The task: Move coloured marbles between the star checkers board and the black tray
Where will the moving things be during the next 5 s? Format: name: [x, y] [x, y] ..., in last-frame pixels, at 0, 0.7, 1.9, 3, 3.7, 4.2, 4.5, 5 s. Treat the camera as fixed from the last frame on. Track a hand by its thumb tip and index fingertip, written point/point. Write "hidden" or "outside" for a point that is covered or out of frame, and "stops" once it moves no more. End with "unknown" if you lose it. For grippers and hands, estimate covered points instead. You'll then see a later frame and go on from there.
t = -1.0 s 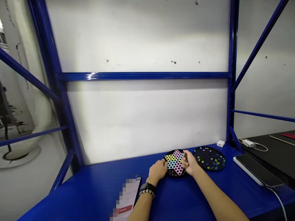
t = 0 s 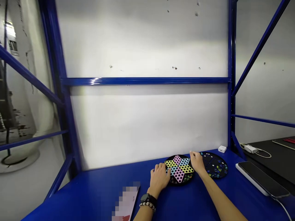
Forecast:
star checkers board: [179, 169] [179, 168] [182, 170] [182, 170] [183, 171] stops
left hand: [170, 167]/[169, 165] [171, 170]/[169, 170] [170, 170]/[168, 169] [170, 169]/[165, 169] [170, 169]/[166, 170] [171, 170]/[168, 171] [171, 170]/[168, 176] [168, 166]/[167, 173]
right hand: [190, 151]/[192, 159] [202, 157]/[204, 159] [180, 181]/[185, 175] [185, 174]/[189, 177] [185, 175]/[189, 178] [185, 175]/[189, 177] [186, 175]/[188, 177] [185, 168]/[190, 173]

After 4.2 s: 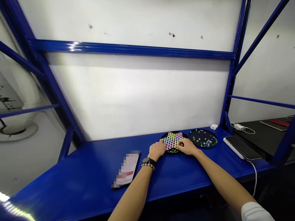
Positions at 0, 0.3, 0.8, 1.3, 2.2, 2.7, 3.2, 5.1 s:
left hand: [164, 142]/[162, 144] [164, 143]/[162, 147] [162, 139]/[161, 145] [174, 137]/[174, 139] [163, 141]/[162, 144] [165, 142]/[163, 149] [164, 139]/[161, 146] [175, 139]/[178, 138]
right hand: [177, 146]/[180, 148] [177, 146]/[180, 148] [177, 141]/[181, 145] [172, 132]/[168, 140] [180, 132]/[177, 136] [179, 132]/[176, 137] [178, 132]/[175, 138] unknown

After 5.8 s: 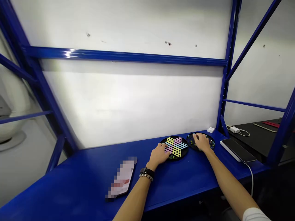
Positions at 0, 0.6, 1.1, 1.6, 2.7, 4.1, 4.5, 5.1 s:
left hand: [167, 152]/[167, 147] [163, 147]/[165, 149] [161, 145]/[161, 148] [160, 147]/[158, 150] [163, 149]/[159, 148] [170, 142]/[170, 144] [167, 142]/[169, 140] [164, 149]/[162, 152]
right hand: [193, 135]/[194, 139] [176, 157]/[180, 151] [169, 161]/[176, 149] [169, 162]/[173, 153] [170, 160]/[174, 154] [174, 137]/[173, 145] unknown

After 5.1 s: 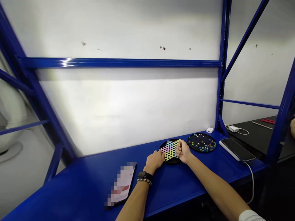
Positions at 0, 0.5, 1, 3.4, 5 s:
left hand: [164, 152]/[162, 155] [160, 150]/[160, 155] [175, 146]/[175, 150] [163, 154]/[162, 157] [169, 149]/[169, 148]
right hand: [179, 140]/[180, 145] [178, 140]/[179, 146] [173, 142]/[173, 149] [176, 141]/[178, 146] [193, 135]/[193, 139]

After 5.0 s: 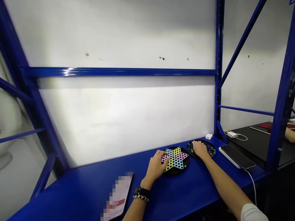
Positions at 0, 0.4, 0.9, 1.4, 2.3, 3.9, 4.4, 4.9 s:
left hand: [168, 157]/[168, 156] [168, 158]/[168, 157] [168, 165]/[168, 157] [168, 165]/[168, 157] [170, 164]/[169, 157] unknown
right hand: [193, 141]/[193, 146] [190, 142]/[192, 142] [168, 165]/[166, 158] [169, 165]/[168, 158] [194, 152]/[197, 150] [208, 152]/[207, 151] [201, 149]/[202, 150] [205, 145]/[203, 145]

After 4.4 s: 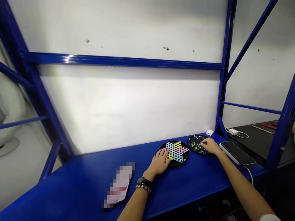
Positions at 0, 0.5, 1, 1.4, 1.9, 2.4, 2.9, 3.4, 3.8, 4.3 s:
right hand: [201, 145]/[202, 146] [205, 141]/[203, 141] [210, 138]/[209, 136] [208, 141]/[207, 141] [205, 132]/[204, 133] [205, 133]/[208, 138] [207, 144]/[209, 146] [205, 149]/[208, 149] [206, 143]/[208, 148] [204, 139]/[207, 145]

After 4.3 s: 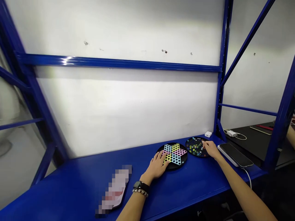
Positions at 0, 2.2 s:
right hand: [202, 141]/[205, 147] [183, 144]/[184, 145]

